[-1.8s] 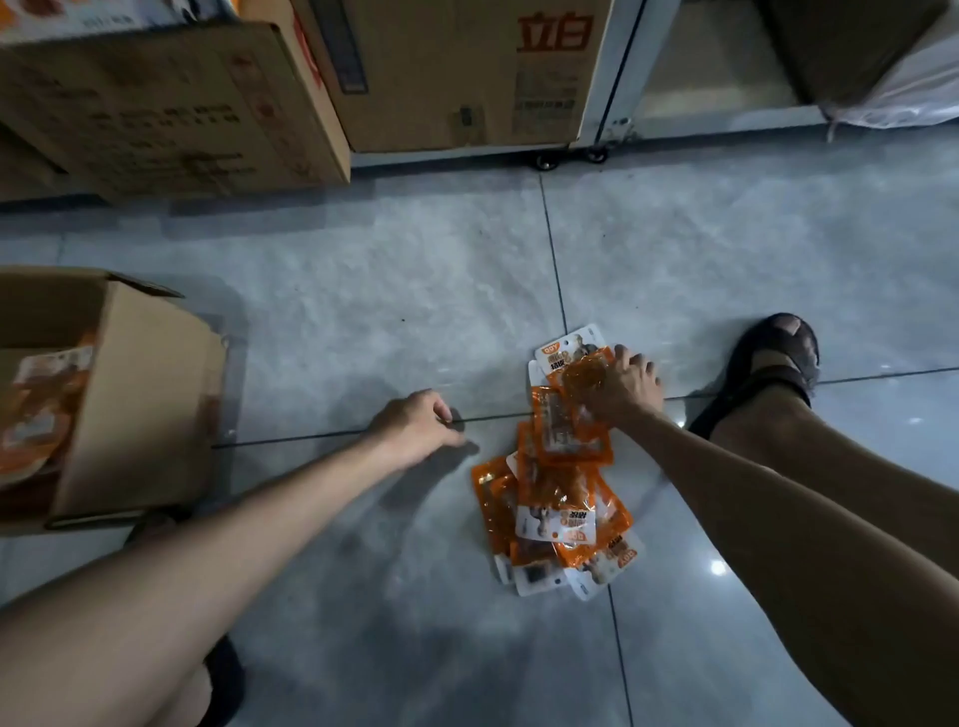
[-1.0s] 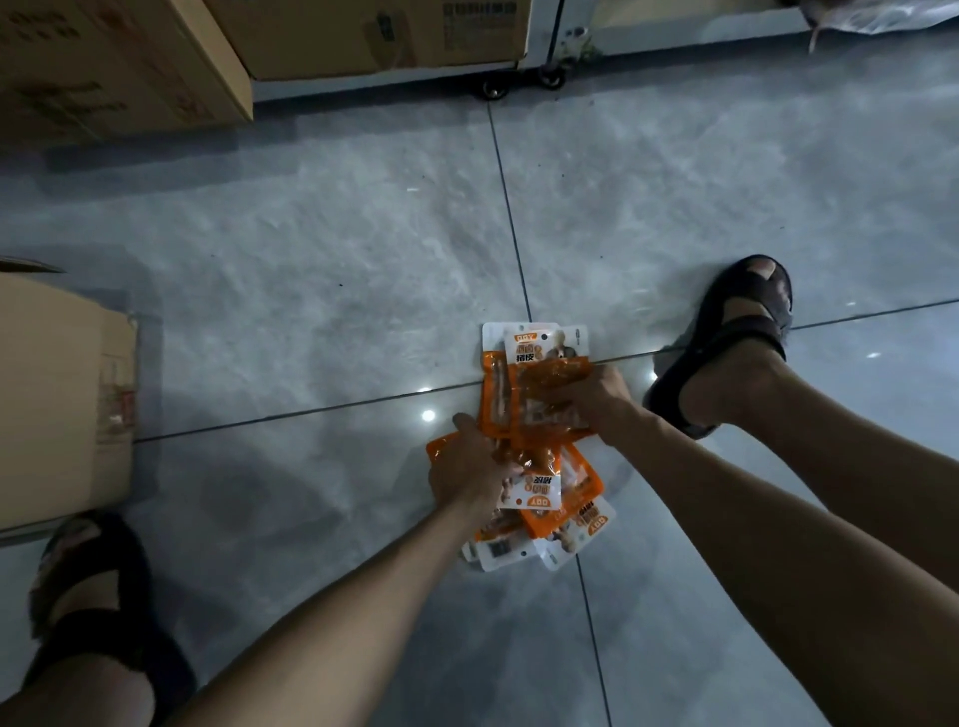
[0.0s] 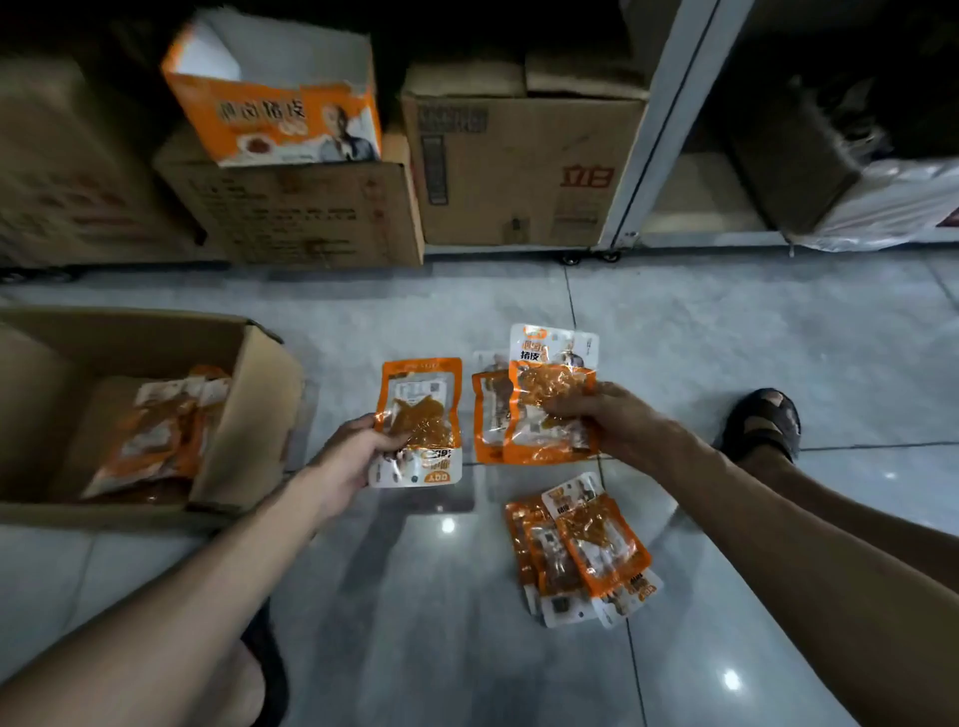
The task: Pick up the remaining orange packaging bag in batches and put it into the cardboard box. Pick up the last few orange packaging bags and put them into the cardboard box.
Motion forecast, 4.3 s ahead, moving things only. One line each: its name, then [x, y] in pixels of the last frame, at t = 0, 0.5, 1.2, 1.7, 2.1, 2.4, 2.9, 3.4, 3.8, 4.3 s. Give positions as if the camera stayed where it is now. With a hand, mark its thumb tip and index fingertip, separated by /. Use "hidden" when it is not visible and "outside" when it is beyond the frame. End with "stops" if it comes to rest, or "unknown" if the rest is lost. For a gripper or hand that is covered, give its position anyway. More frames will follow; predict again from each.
bunch of orange snack bags: [539, 397] [276, 349] [168, 408] [181, 428] [198, 420] stops
orange snack bag: [418, 423] [145, 332] outside [70, 402] [134, 420] [135, 427] [137, 440] stops
bunch of orange snack bags: [598, 540] [598, 540] [598, 540] [598, 540] [598, 540] [598, 540] [598, 540] [598, 540] [594, 527] [638, 539]
left hand: [404, 443]/[409, 423] [142, 358]/[165, 331] outside [42, 417]/[58, 401] [100, 432]/[116, 423] unknown
right hand: [538, 412]/[531, 398] [275, 368]/[277, 351] [151, 403]/[186, 389] [159, 406]/[217, 381] [191, 367]/[179, 340] [225, 358]/[209, 339] [382, 354]/[353, 348] [588, 528]/[621, 495] [598, 522]/[621, 497] [650, 544]/[646, 540]

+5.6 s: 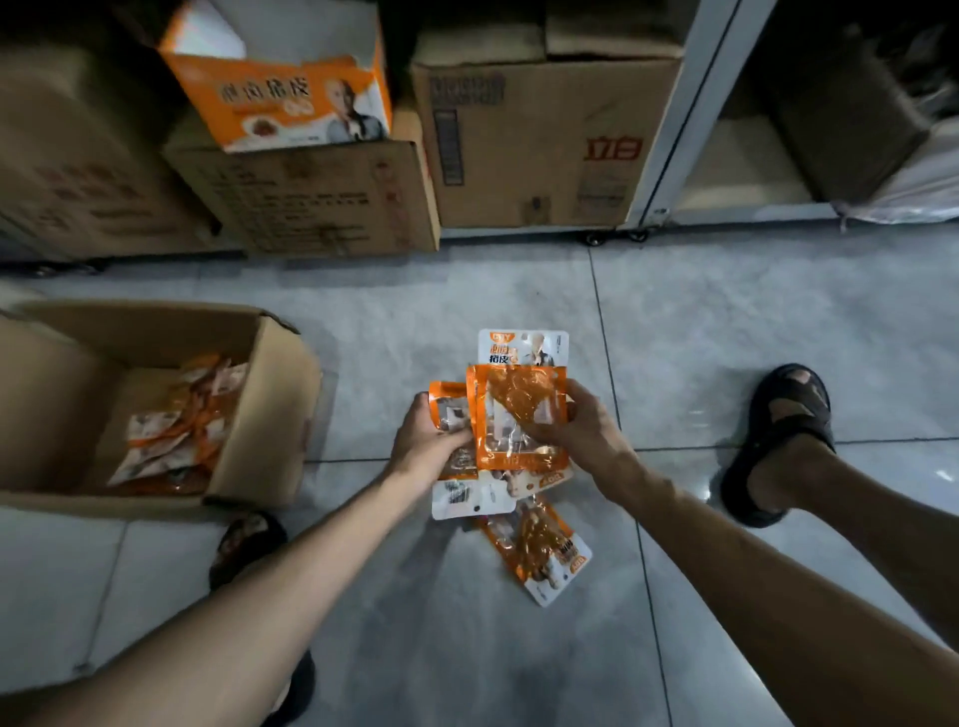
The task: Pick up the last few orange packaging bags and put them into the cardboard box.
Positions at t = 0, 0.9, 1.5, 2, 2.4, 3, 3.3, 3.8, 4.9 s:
bunch of orange snack bags: [518, 408] [180, 359] [247, 410] [214, 419] [225, 411] stops
orange snack bag: [462, 453] [2, 377] [81, 402] [119, 418] [150, 431] [160, 430] [160, 430] [160, 430] hidden
orange snack bag: [535, 546] [535, 546] [535, 546] [535, 546] [535, 546] [535, 546] [530, 544] [459, 438] [170, 431]
left hand: [481, 426]/[458, 400] outside [54, 386]/[56, 375] unknown
right hand: [519, 427]/[526, 389] [170, 360]/[189, 330] [221, 393]/[273, 348] [201, 392]/[214, 350] [208, 353]/[191, 339] [496, 486]/[519, 455] [520, 519]/[546, 494] [458, 416]/[460, 419] [240, 378]/[234, 387]

